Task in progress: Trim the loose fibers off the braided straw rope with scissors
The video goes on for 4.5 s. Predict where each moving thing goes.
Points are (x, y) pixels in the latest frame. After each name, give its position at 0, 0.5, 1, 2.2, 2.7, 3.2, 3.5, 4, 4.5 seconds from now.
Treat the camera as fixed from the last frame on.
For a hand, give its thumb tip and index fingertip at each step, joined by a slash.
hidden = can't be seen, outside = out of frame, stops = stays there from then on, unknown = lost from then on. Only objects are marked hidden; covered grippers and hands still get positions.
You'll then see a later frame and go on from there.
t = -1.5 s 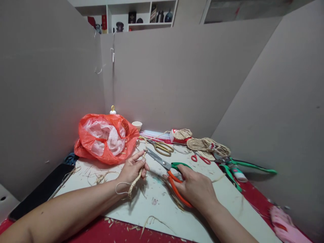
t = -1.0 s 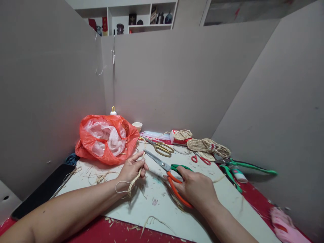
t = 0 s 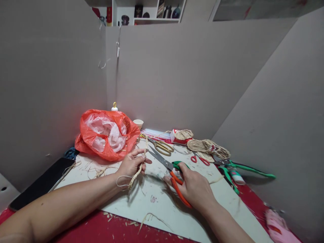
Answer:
scissors with orange and green handles: (171, 167) (169, 166) (169, 168) (204, 159) (208, 158) (204, 158) (203, 160) (193, 158) (170, 168)
braided straw rope: (139, 171) (139, 174) (139, 174) (167, 179) (168, 177) (168, 183) (171, 183) (168, 176) (143, 157)
left hand: (147, 155)/(146, 151) (149, 156)/(148, 152) (146, 157)/(146, 152) (170, 188)/(170, 192) (168, 183)/(170, 178) (170, 187)/(171, 185) (171, 186)/(169, 188) (168, 178)/(166, 178) (147, 152)/(146, 151)
right hand: (171, 176)/(176, 171) (171, 174)/(177, 171) (168, 175)/(180, 176) (182, 167)/(190, 166) (186, 165)/(193, 165) (183, 166)/(189, 166) (182, 167)/(187, 167) (181, 165)/(181, 169) (170, 176)/(175, 172)

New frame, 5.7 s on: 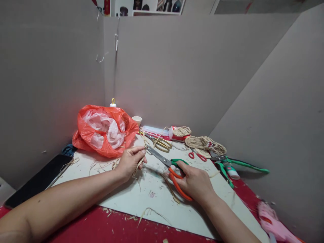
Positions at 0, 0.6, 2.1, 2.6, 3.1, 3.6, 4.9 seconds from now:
scissors with orange and green handles: (169, 164) (169, 165) (194, 161) (191, 158) (166, 164) stops
braided straw rope: (141, 159) (141, 155) (166, 176) (150, 161) (138, 159) (140, 160) (141, 159)
left hand: (148, 150)/(148, 150) (146, 150)/(147, 150) (165, 174)/(166, 184) (155, 160)/(153, 162) (146, 151)/(145, 152) (146, 151)/(144, 151) (145, 153)/(141, 150)
right hand: (170, 172)/(176, 171) (170, 172)/(175, 171) (172, 167)/(179, 168) (179, 162)/(184, 167) (165, 173)/(175, 171) stops

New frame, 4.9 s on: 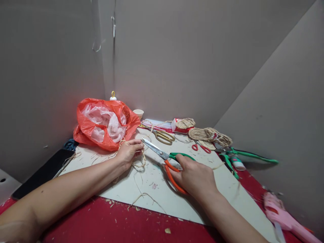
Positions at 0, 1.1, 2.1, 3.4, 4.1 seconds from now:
scissors with orange and green handles: (166, 157) (183, 149) (215, 145) (240, 145) (195, 156)
braided straw rope: (142, 152) (150, 156) (166, 163) (168, 156) (168, 172)
left hand: (146, 145)/(142, 143) (155, 152)/(154, 149) (161, 166)/(164, 171) (148, 167)/(153, 152) (170, 173)/(165, 176)
right hand: (168, 165)/(177, 164) (172, 158)/(176, 159) (190, 151)/(197, 152) (207, 145)/(214, 148) (171, 161)/(180, 162)

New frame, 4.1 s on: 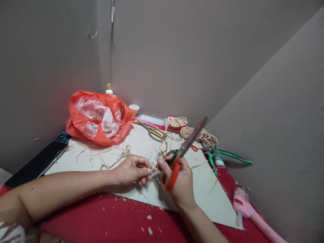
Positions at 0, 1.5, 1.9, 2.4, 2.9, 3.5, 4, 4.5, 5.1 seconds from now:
scissors with orange and green handles: (180, 155) (170, 154) (167, 154) (160, 156) (160, 153) stops
braided straw rope: (154, 169) (153, 160) (138, 152) (135, 154) (136, 154) (135, 152) (136, 148) stops
left hand: (155, 170)/(152, 172) (148, 167)/(154, 165) (144, 144)/(145, 143) (142, 138)/(141, 138) (142, 138)/(142, 138) (141, 137)/(141, 136) (141, 138)/(138, 136) (142, 138)/(142, 137) (141, 139)/(139, 137)

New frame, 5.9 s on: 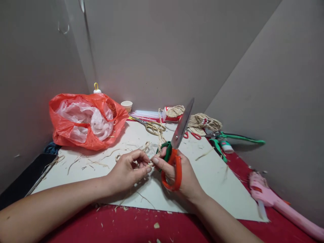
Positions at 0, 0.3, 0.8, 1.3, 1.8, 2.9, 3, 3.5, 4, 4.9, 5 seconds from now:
scissors with orange and green handles: (175, 145) (196, 138) (191, 140) (188, 142) (164, 152) (158, 151) (157, 151) (159, 150) (180, 140) (196, 139) (198, 138)
braided straw rope: (151, 163) (154, 161) (154, 160) (156, 162) (134, 139) (129, 138) (128, 138) (129, 136) (144, 151) (151, 160) (154, 161)
left hand: (152, 168)/(151, 165) (147, 166)/(152, 163) (150, 170)/(155, 165) (153, 166)/(157, 166) (134, 140)/(134, 143) (130, 139)/(130, 142) (130, 139)/(130, 141) (130, 138)/(131, 139) (142, 155)/(146, 152) (147, 159)/(150, 167) (151, 164)/(155, 168)
right hand: (155, 159)/(163, 155) (171, 148)/(179, 148) (167, 150)/(173, 149) (163, 152)/(170, 152) (156, 161)/(166, 159) (162, 159)/(168, 158) (160, 159)/(168, 158) (157, 159)/(167, 159) (160, 152)/(165, 149) (168, 149)/(174, 147) (168, 148)/(176, 146)

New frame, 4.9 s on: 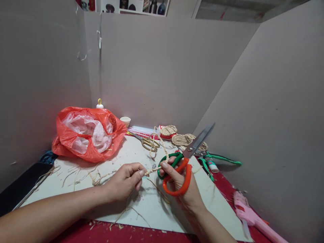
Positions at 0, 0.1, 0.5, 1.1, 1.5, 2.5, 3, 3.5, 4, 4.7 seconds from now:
scissors with orange and green handles: (187, 156) (188, 155) (175, 156) (155, 165) (155, 163) (154, 163) (153, 163) (169, 158) (167, 163) (168, 158)
braided straw rope: (149, 173) (152, 173) (151, 176) (132, 151) (125, 167) (131, 168) (129, 167) (132, 167) (140, 177) (148, 179)
left hand: (146, 171)/(148, 179) (149, 176)/(152, 180) (150, 178)/(152, 183) (134, 151)/(133, 155) (134, 154)/(137, 152) (137, 155)/(138, 155) (135, 156)/(136, 153) (137, 157)/(136, 151) (148, 171)/(145, 167) (150, 178)/(147, 182)
right hand: (164, 163)/(169, 162) (165, 162)/(171, 161) (160, 162)/(167, 163) (152, 174)/(159, 171) (154, 170)/(160, 165) (153, 171)/(161, 168) (152, 171)/(161, 169) (159, 164)/(168, 170) (151, 172)/(154, 168) (162, 164)/(167, 166)

